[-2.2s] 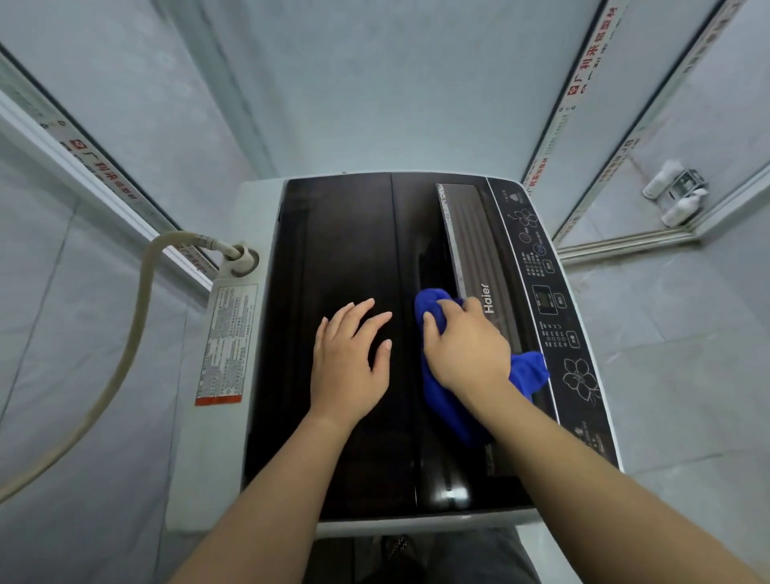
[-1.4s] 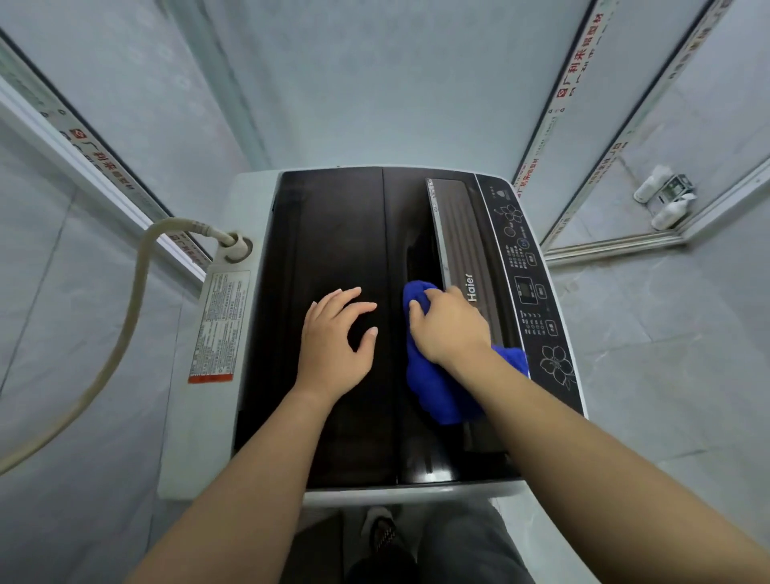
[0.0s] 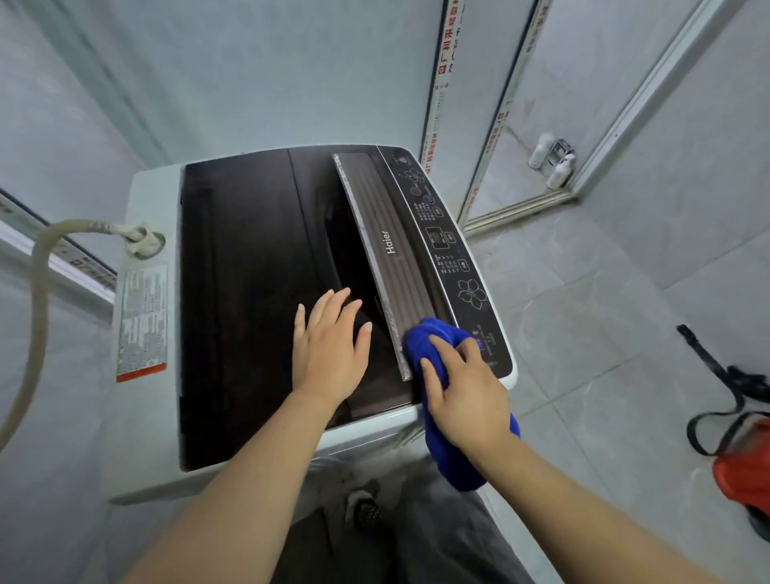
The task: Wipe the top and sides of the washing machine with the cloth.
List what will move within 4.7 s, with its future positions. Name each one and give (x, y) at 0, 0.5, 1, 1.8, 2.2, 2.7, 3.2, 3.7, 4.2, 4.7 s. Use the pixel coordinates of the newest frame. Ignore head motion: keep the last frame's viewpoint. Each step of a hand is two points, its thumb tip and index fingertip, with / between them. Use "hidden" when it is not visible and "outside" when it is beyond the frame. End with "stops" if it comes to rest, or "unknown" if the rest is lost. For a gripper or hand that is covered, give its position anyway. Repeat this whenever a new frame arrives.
blue cloth: (455, 403) (448, 375) (440, 360) (427, 239) (439, 254) (408, 222) (396, 183) (392, 176) (372, 178) (366, 141)
left hand: (365, 321)/(357, 294) (365, 321)/(358, 298) (365, 320)/(358, 296) (384, 267)/(365, 257) (385, 267)/(364, 255) (385, 270)/(365, 256) (385, 224)/(353, 225) (391, 225)/(363, 231) (393, 220)/(363, 230) (363, 177)/(336, 187)
right hand: (426, 359)/(435, 332) (428, 324)/(436, 303) (407, 308)/(413, 287) (393, 210)/(389, 200) (403, 238)/(395, 223) (372, 208)/(362, 192) (366, 182)/(342, 177) (361, 175)/(338, 169) (340, 180)/(316, 179) (339, 138)/(317, 139)

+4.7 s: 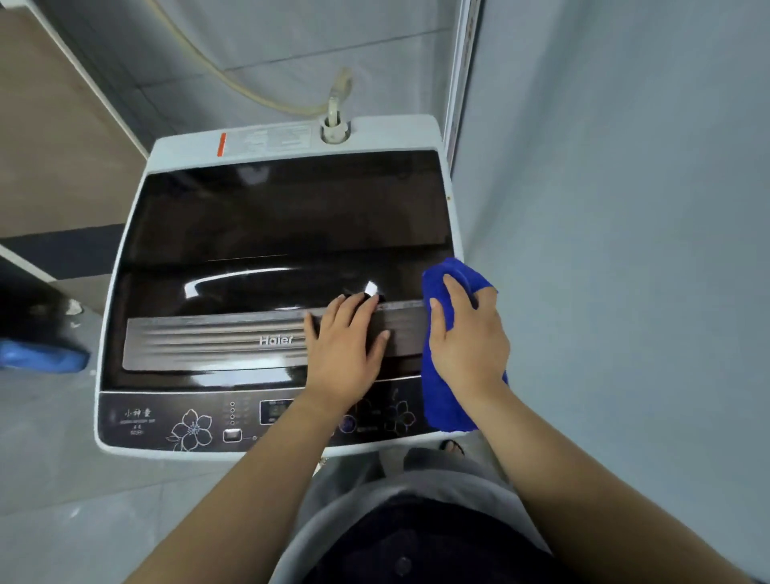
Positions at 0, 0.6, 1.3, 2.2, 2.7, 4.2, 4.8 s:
blue cloth: (455, 347) (470, 348) (448, 369) (332, 415) (283, 418) (248, 399) (113, 420)
left hand: (385, 330)/(374, 293) (399, 321)/(387, 294) (359, 353)/(351, 319) (253, 440)/(239, 399) (204, 433)/(195, 402) (175, 335)/(210, 313) (155, 361)/(193, 348)
right hand: (438, 300)/(451, 275) (437, 312)/(437, 284) (408, 366)/(397, 341) (273, 413)/(277, 378) (227, 419)/(228, 384) (262, 355)/(297, 348) (142, 408)/(177, 425)

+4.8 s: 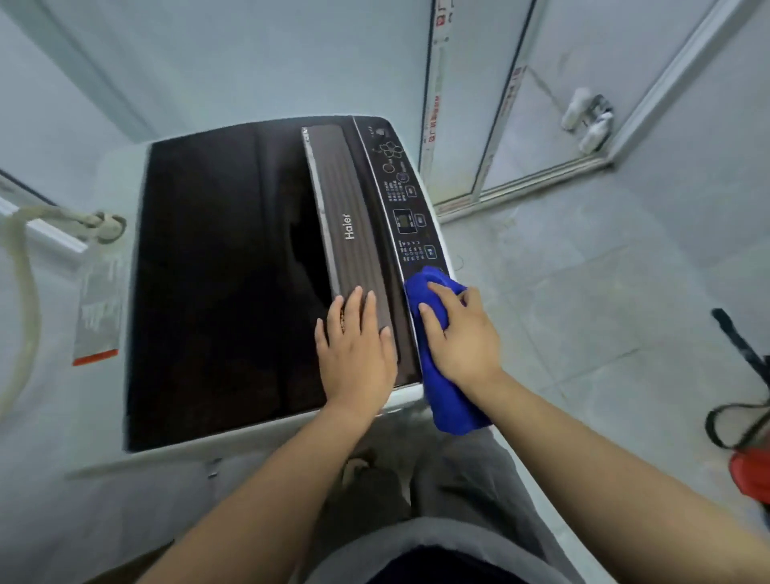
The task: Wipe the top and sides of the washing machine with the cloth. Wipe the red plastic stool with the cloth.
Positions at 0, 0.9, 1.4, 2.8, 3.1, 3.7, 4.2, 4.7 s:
blue cloth: (445, 352) (450, 357) (451, 389) outside outside outside outside outside
left hand: (383, 330)/(366, 296) (391, 334)/(378, 301) (392, 334)/(380, 300) outside outside outside outside outside
right hand: (427, 304)/(433, 281) (438, 300)/(452, 286) (439, 345)/(454, 321) outside outside outside outside outside

